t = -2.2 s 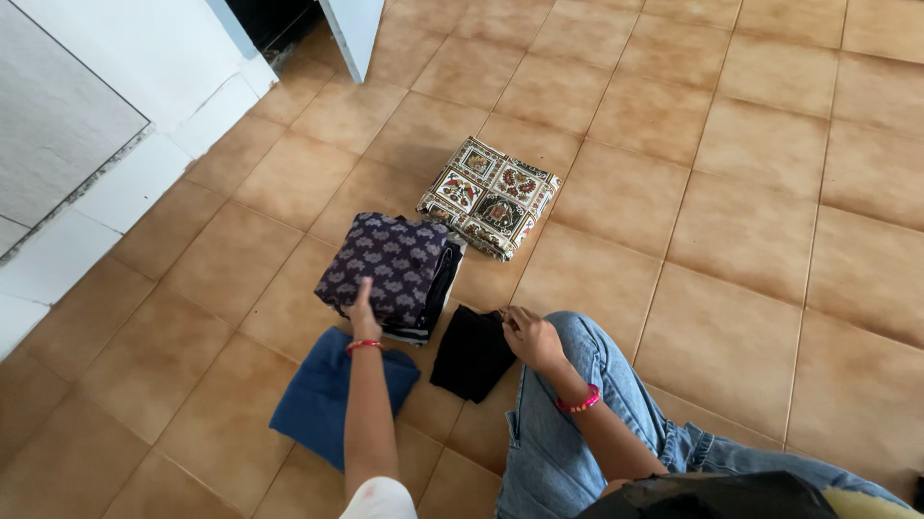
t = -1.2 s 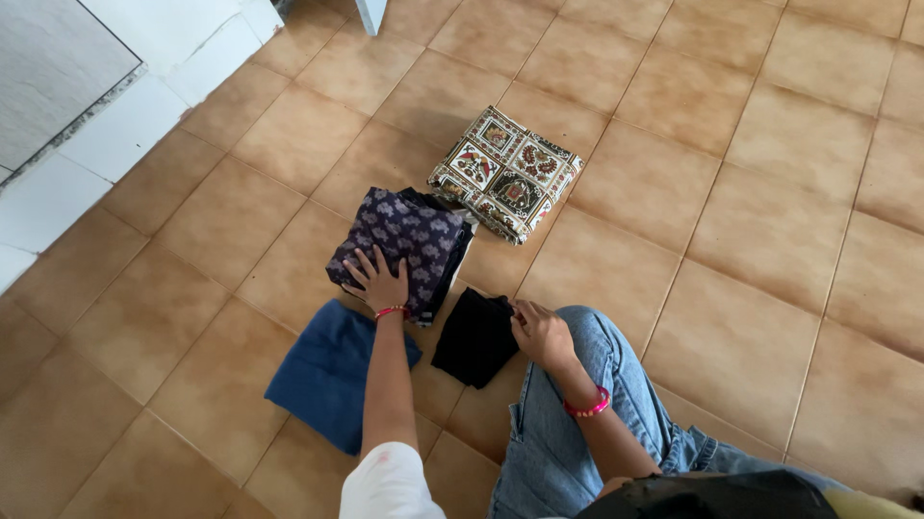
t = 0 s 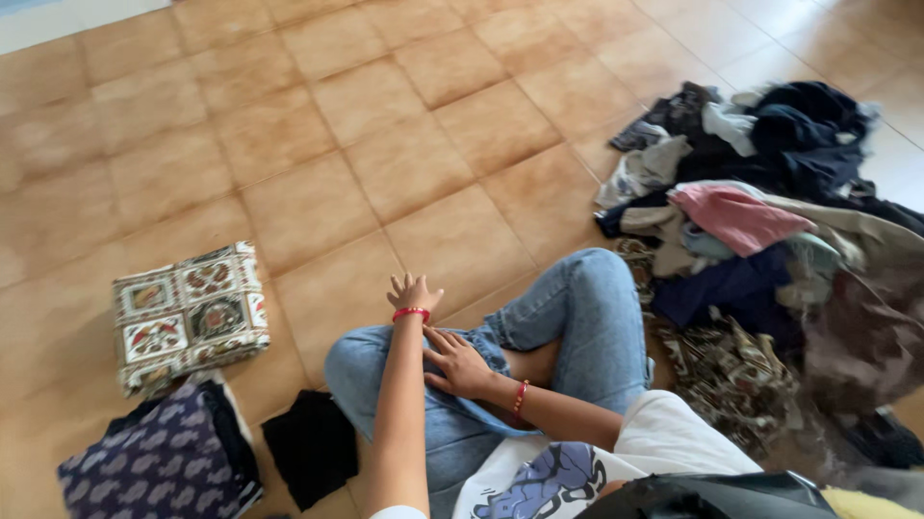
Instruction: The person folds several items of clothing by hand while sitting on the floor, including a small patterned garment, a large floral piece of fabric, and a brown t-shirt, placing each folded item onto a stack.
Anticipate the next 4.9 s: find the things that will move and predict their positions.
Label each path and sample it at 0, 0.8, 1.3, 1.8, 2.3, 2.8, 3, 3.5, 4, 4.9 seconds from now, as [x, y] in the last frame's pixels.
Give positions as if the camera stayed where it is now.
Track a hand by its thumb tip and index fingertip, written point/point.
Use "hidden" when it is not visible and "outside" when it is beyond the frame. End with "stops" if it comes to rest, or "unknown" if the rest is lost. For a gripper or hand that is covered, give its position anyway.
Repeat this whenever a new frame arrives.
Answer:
brown t-shirt: [863, 334] [863, 334] outside [590, 259] [459, 282] [478, 286] [479, 297] [498, 330] [462, 270] [433, 194]
left hand: [440, 290]/[419, 271] [446, 290]/[427, 280] [510, 289]/[507, 273] [521, 266]/[534, 251] [417, 301]/[438, 266] [445, 310]/[442, 299] [512, 339]/[508, 328] [497, 336]/[487, 306] [358, 244]/[356, 231] [349, 292]/[350, 276]
right hand: [420, 383]/[414, 342] [747, 275]/[778, 268] [821, 288]/[827, 295] [568, 302]/[586, 271] [505, 322]/[513, 286] [540, 272]/[532, 246] [509, 279]/[493, 272] [522, 326]/[507, 315] [534, 205]/[526, 199] [548, 200]/[550, 198]

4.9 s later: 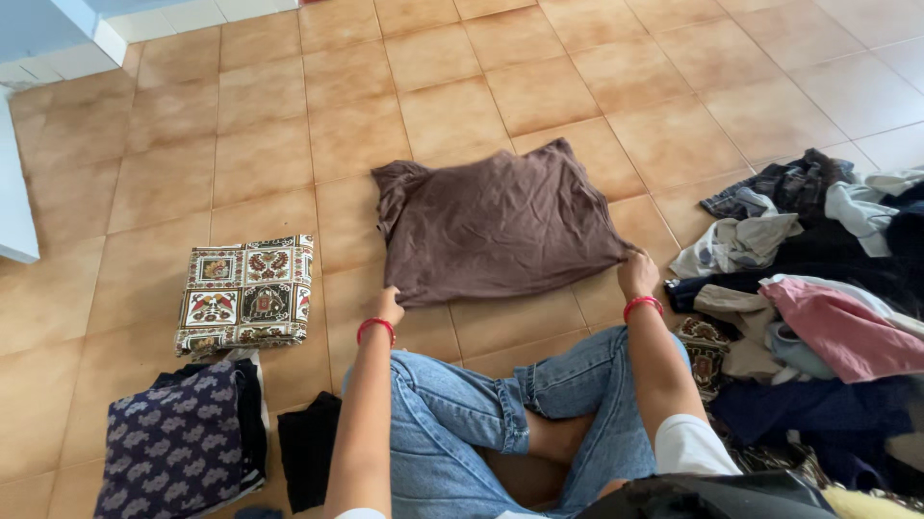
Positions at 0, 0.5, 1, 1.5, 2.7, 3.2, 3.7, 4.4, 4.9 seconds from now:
brown t-shirt: [498, 228] [508, 261] [499, 234] [484, 172] [502, 250] [500, 239] [507, 245] [481, 191] [493, 197]
left hand: [394, 307]/[398, 290] [398, 342]/[407, 330] [357, 228]/[355, 226] [352, 247]/[348, 239] [405, 287]/[385, 300] [392, 272]/[380, 271] [338, 253]/[336, 256] [298, 155]/[302, 159] [352, 245]/[354, 256]
right hand: [622, 255]/[624, 253] [632, 285]/[639, 286] [638, 204]/[634, 204] [659, 201]/[661, 200] [622, 271]/[634, 263] [625, 259]/[628, 249] [679, 222]/[689, 223] [672, 130]/[673, 127] [637, 211]/[632, 209]

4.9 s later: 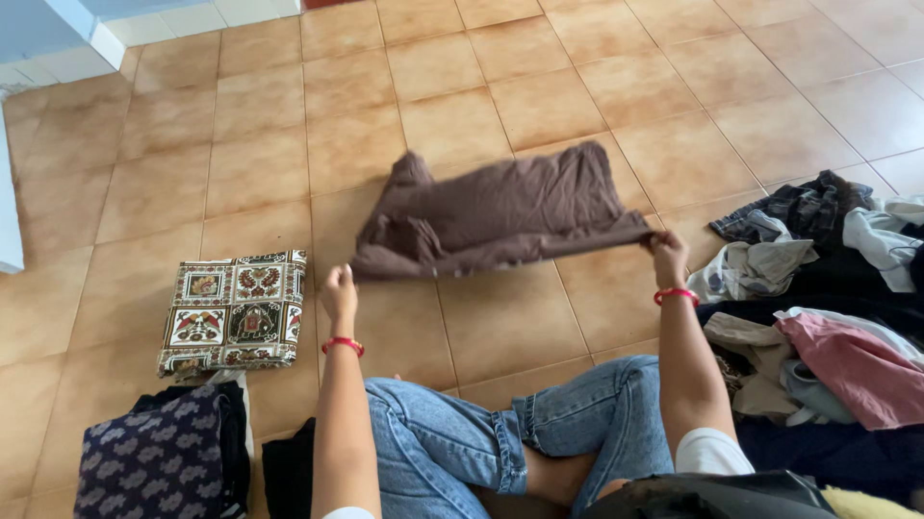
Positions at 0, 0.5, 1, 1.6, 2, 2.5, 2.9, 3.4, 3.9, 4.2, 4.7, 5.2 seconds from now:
brown t-shirt: [498, 213] [499, 268] [505, 279] stops
left hand: [348, 262]/[350, 271] [377, 351]/[362, 344] [386, 349]/[367, 345] [409, 308]/[383, 291] [408, 303]/[389, 288] [408, 304]/[385, 279] [401, 293]/[392, 262] [399, 306]/[374, 281] [401, 298]/[385, 278] [403, 299]/[385, 279] [394, 306]/[362, 291] [394, 337]/[376, 332]
right hand: [652, 230]/[646, 228] [640, 300]/[639, 293] [638, 314]/[645, 306] [620, 294]/[629, 273] [616, 297]/[624, 280] [624, 285]/[621, 272] [626, 293]/[633, 269] [621, 268]/[634, 265] [625, 266]/[635, 268] [616, 272]/[623, 270] [629, 272]/[646, 278] [614, 300]/[629, 301]

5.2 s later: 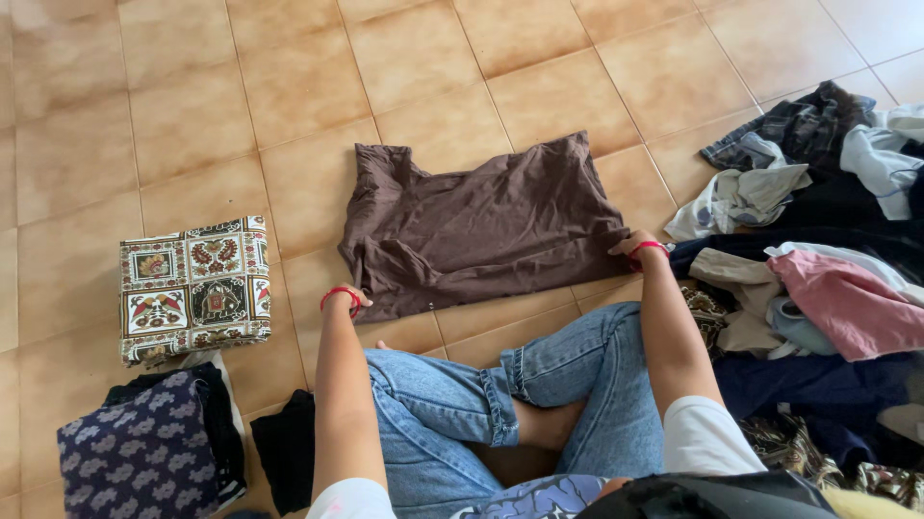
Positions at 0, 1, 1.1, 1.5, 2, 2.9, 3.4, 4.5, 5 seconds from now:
brown t-shirt: [484, 231] [487, 258] [486, 257] [486, 251] [488, 251] [483, 247] [485, 251] stops
left hand: [377, 305]/[357, 301] [360, 236]/[347, 245] [368, 237]/[348, 242] [348, 229]/[332, 227] [426, 191]/[426, 188] [475, 221]/[465, 199] [452, 219]/[436, 195] [401, 196]/[394, 167] [377, 179]/[379, 175]
right hand: [601, 248]/[615, 247] [581, 207]/[605, 201] [578, 204]/[602, 194] [611, 179]/[622, 176] [605, 186]/[626, 170] [585, 182]/[602, 165] [592, 195]/[624, 172] [589, 172]/[597, 163] [599, 158]/[601, 150]

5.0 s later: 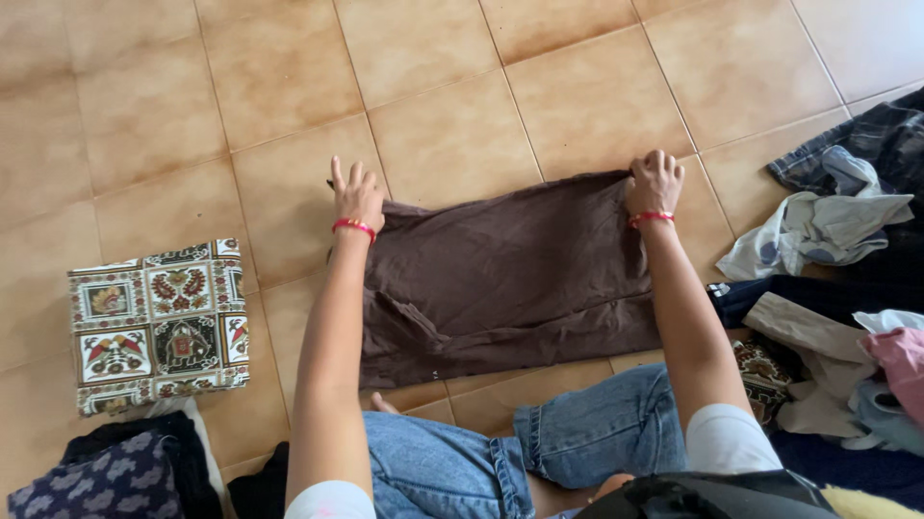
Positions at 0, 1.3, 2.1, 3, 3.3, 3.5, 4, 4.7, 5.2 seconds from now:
left hand: [372, 201]/[375, 195] [374, 303]/[367, 303] [351, 273]/[346, 246] [369, 267]/[363, 249] [418, 279]/[406, 253] [424, 283]/[410, 256] [436, 299]/[424, 260] [438, 303]/[422, 256] [435, 308]/[421, 257]
right hand: [631, 180]/[634, 171] [632, 229]/[634, 227] [633, 255]/[628, 234] [629, 262]/[625, 238] [644, 252]/[642, 234] [585, 253]/[589, 241] [517, 282]/[519, 278] [568, 262]/[563, 252] [624, 227]/[634, 224]

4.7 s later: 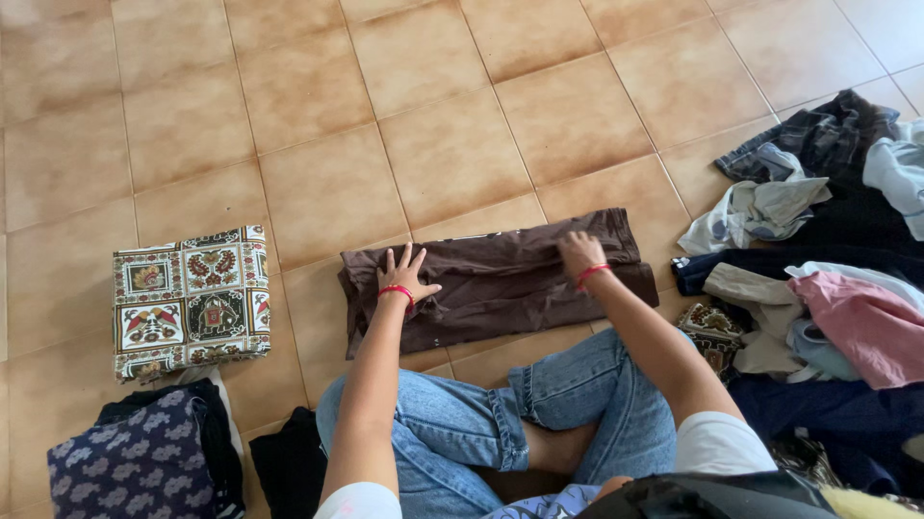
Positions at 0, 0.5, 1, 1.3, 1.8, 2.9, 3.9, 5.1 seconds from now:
left hand: [439, 291]/[423, 249] [436, 297]/[422, 250] [436, 293]/[411, 253] [436, 280]/[407, 248] [356, 256]/[335, 253] [385, 238]/[383, 224] [378, 266]/[368, 255] [367, 316]/[362, 315]
right hand: [560, 251]/[555, 241] [610, 214]/[619, 211] [626, 196]/[636, 199] [634, 187]/[645, 195] [616, 201]/[634, 201] [594, 203]/[596, 196] [643, 251]/[643, 244] [641, 270]/[651, 261]

